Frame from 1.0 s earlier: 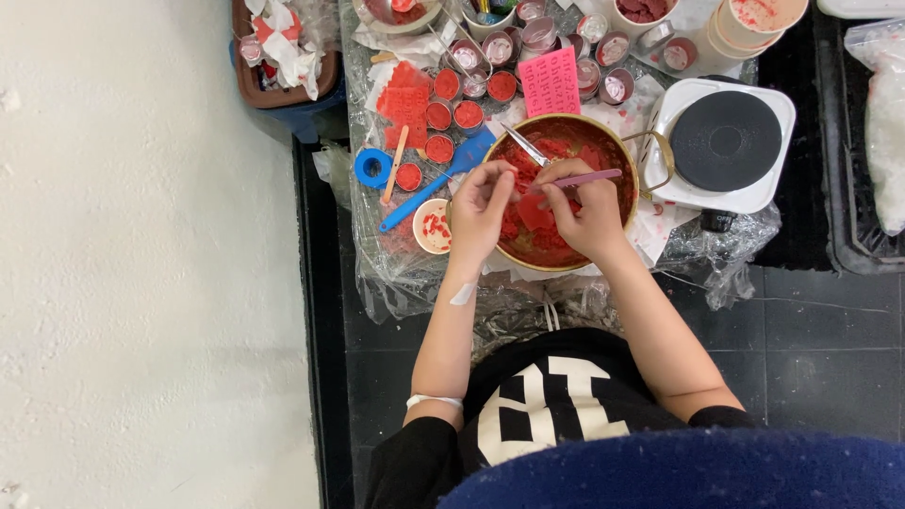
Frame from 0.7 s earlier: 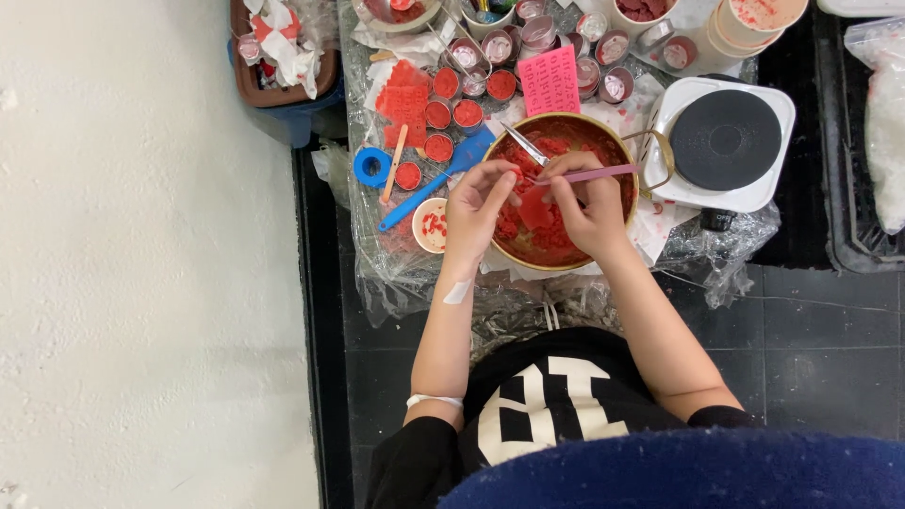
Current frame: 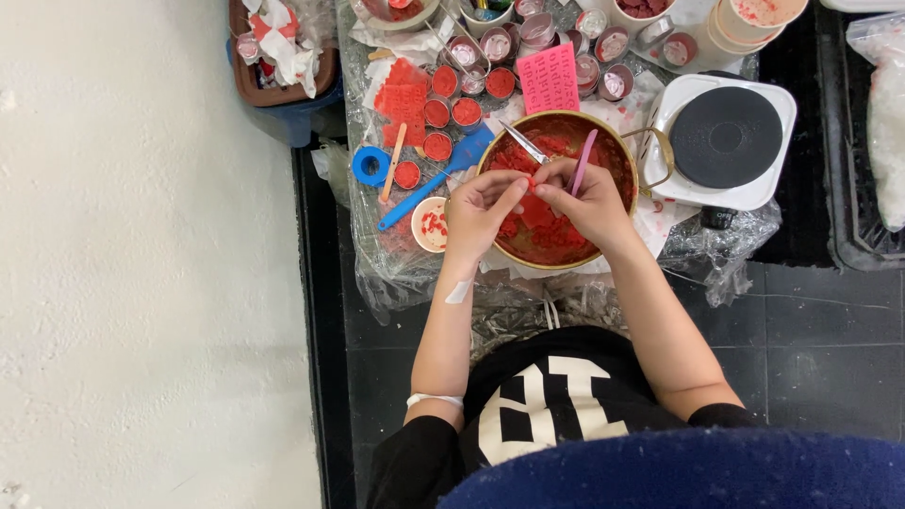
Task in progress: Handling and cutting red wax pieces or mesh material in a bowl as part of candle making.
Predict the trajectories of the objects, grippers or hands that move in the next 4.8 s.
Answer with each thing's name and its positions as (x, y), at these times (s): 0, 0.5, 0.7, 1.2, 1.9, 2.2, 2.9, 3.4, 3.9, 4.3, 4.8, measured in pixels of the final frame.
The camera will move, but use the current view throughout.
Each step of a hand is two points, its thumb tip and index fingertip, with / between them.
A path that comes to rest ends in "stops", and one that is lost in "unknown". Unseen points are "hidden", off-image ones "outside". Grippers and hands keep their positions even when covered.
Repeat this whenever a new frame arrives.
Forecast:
pink tweezers: (583, 163) (580, 173) (578, 176) (580, 172) (605, 185) (577, 202) (583, 192) (605, 171) (589, 180) stops
small red wax piece: (532, 182) (532, 186) (534, 187) (531, 185) (514, 171) (518, 171) (523, 177) (522, 175) (535, 180) (539, 184) (542, 191)
left hand: (520, 184)/(524, 176) (527, 193)/(525, 184) (529, 195)/(529, 186) (525, 190)/(523, 179) (509, 178)/(514, 171) (513, 178)/(517, 171) (517, 188)/(518, 175) (517, 183)/(518, 172) (530, 187)/(524, 179) (532, 194)/(528, 185) (538, 199)/(531, 193)
right hand: (539, 190)/(537, 183) (537, 191)/(538, 186) (541, 193)/(541, 192) (537, 192)/(539, 184) (578, 172)/(556, 170) (538, 193)/(549, 181) (548, 185)/(553, 179) (578, 162)/(570, 163) (543, 184)/(550, 170) (545, 184)/(551, 172) (546, 189)/(551, 177)

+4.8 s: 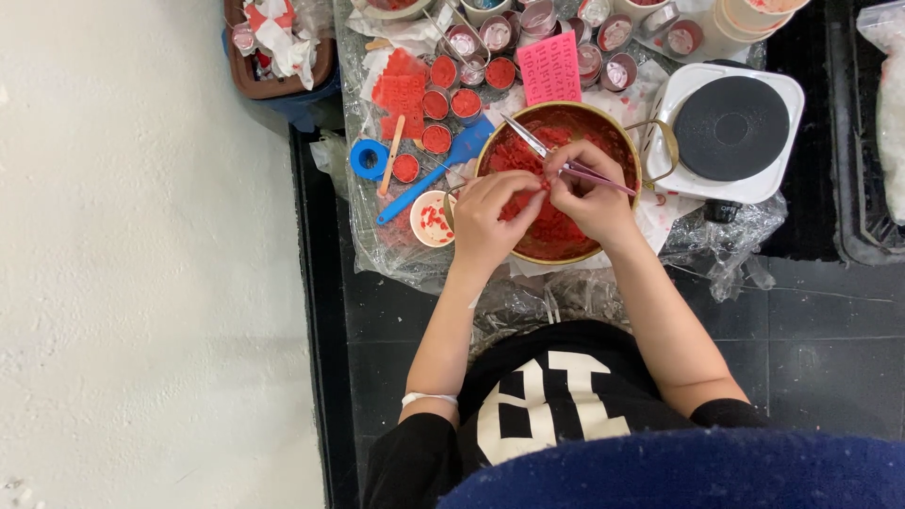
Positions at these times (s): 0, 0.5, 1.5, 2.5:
pink tweezers: (593, 177) (594, 174) (594, 162) (580, 158)
small red wax piece: (544, 184) (538, 180) (530, 180) (518, 172)
left hand: (540, 193)/(533, 186) (533, 188)/(520, 164) (523, 188)/(515, 169) (514, 182)/(517, 165)
right hand: (548, 182)/(554, 170) (549, 178)/(556, 163) (564, 155)/(563, 149) (548, 173)/(545, 161)

